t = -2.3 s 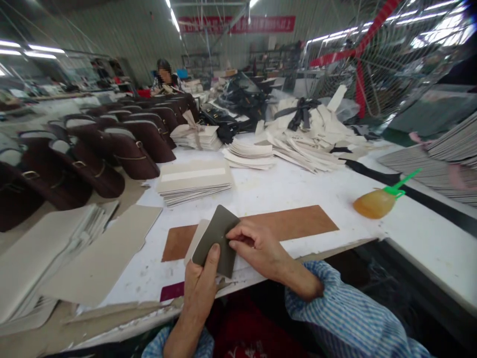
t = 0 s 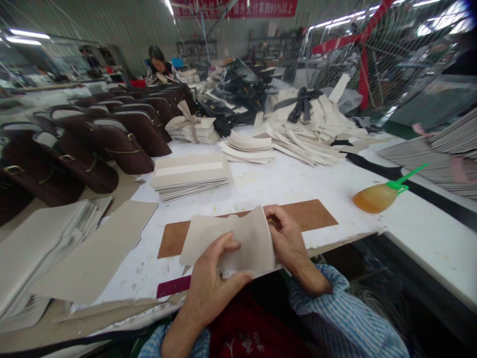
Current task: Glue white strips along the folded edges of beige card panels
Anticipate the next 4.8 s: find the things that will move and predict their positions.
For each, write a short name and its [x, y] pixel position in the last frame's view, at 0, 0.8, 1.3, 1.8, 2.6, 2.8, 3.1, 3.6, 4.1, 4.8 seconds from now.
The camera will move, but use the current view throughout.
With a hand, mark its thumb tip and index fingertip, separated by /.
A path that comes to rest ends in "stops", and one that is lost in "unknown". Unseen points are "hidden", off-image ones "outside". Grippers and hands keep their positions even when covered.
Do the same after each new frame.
glue bottle with green nozzle: [376, 198] [376, 198] [365, 203] [350, 211] [312, 224] [309, 223] [307, 222] [299, 220] [290, 219] [290, 217]
left hand: [244, 267]/[233, 236] [253, 255]/[253, 243] [257, 258]/[257, 245] [247, 258]/[250, 247] [243, 253]/[244, 241] stops
right hand: [262, 224]/[260, 219] [377, 208]/[401, 200] unknown

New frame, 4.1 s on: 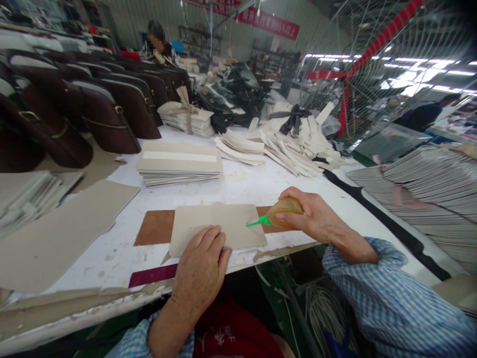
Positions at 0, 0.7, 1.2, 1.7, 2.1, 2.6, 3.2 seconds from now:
glue bottle with green nozzle: [284, 212] [283, 211] [282, 207] [269, 205] [228, 215] [215, 216] [215, 216]
left hand: [226, 248]/[226, 236] [227, 247]/[226, 235] [226, 249]/[225, 237] [228, 249]/[227, 242] stops
right hand: [276, 213]/[281, 210] [275, 213]/[281, 210] [275, 210]/[281, 206] [261, 204]/[267, 199] [223, 218]/[230, 210] [212, 219]/[220, 211] [211, 221]/[219, 212]

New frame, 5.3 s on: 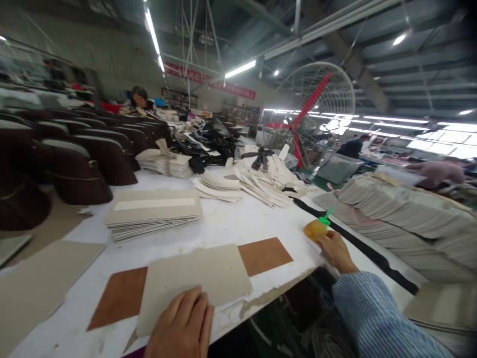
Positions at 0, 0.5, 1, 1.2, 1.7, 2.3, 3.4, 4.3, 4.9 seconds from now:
white strip: hidden hidden [219, 185] [220, 185] [201, 269] [202, 300] [197, 277] stops
left hand: [203, 315]/[208, 300] [203, 312]/[207, 297] [205, 312]/[207, 298] [204, 312]/[207, 298] [171, 313]/[156, 280] [158, 307]/[155, 312] [151, 289]/[145, 301] [150, 287]/[147, 300] [151, 293]/[149, 304]

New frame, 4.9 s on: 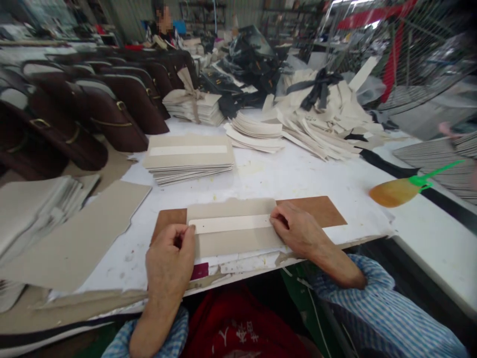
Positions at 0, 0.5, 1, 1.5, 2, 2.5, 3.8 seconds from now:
left hand: [189, 229]/[190, 236] [190, 228]/[192, 233] [188, 228]/[189, 236] [189, 229]/[189, 239] [189, 229]/[190, 239] [189, 230]/[190, 239] [206, 231]/[207, 230]
right hand: [275, 218]/[275, 223] [276, 219]/[276, 224] [276, 219]/[276, 225] [276, 219]/[277, 225] [276, 219]/[277, 225] [276, 219]/[277, 226] [267, 227]/[258, 225]

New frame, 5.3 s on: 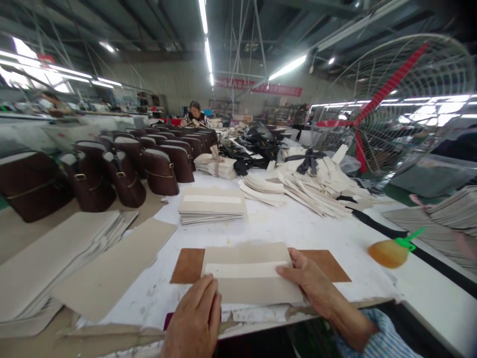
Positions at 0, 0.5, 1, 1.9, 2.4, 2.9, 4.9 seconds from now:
beige card panel with dark backing: [248, 272] [224, 193] [211, 202] [214, 199] stops
glue bottle with green nozzle: [389, 253] [389, 253] [389, 253] [389, 253] [389, 253] [389, 253] [369, 248]
white strip: [247, 270] [223, 192] [210, 201] [213, 198] stops
beige card panel: [121, 266] [121, 266] [121, 266] [121, 252] [261, 270] [259, 271] [264, 264]
left hand: [215, 297]/[218, 280] [207, 298]/[204, 273] [210, 302]/[209, 275] [217, 304]/[220, 291] [211, 310]/[217, 311] [236, 295]/[239, 277] [243, 294]/[252, 287]
right hand: [278, 264]/[276, 253] [245, 192]/[248, 179] [234, 198]/[239, 188] [152, 255]/[147, 258] [261, 243]/[256, 239] [292, 278]/[286, 257] [367, 253]/[366, 243]

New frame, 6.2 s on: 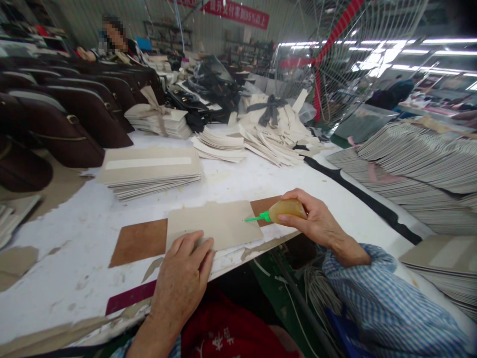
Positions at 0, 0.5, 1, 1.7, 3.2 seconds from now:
glue bottle with green nozzle: [285, 211] [279, 206] [272, 203] [272, 204] [206, 216]
left hand: [209, 251]/[213, 241] [210, 251]/[214, 241] [209, 252]/[213, 242] [209, 252]/[213, 241] [211, 254]/[214, 250]
right hand: [277, 217]/[281, 203] [271, 208]/[273, 201] [264, 206]/[265, 199] [263, 207]/[265, 200] [210, 219]/[213, 208]

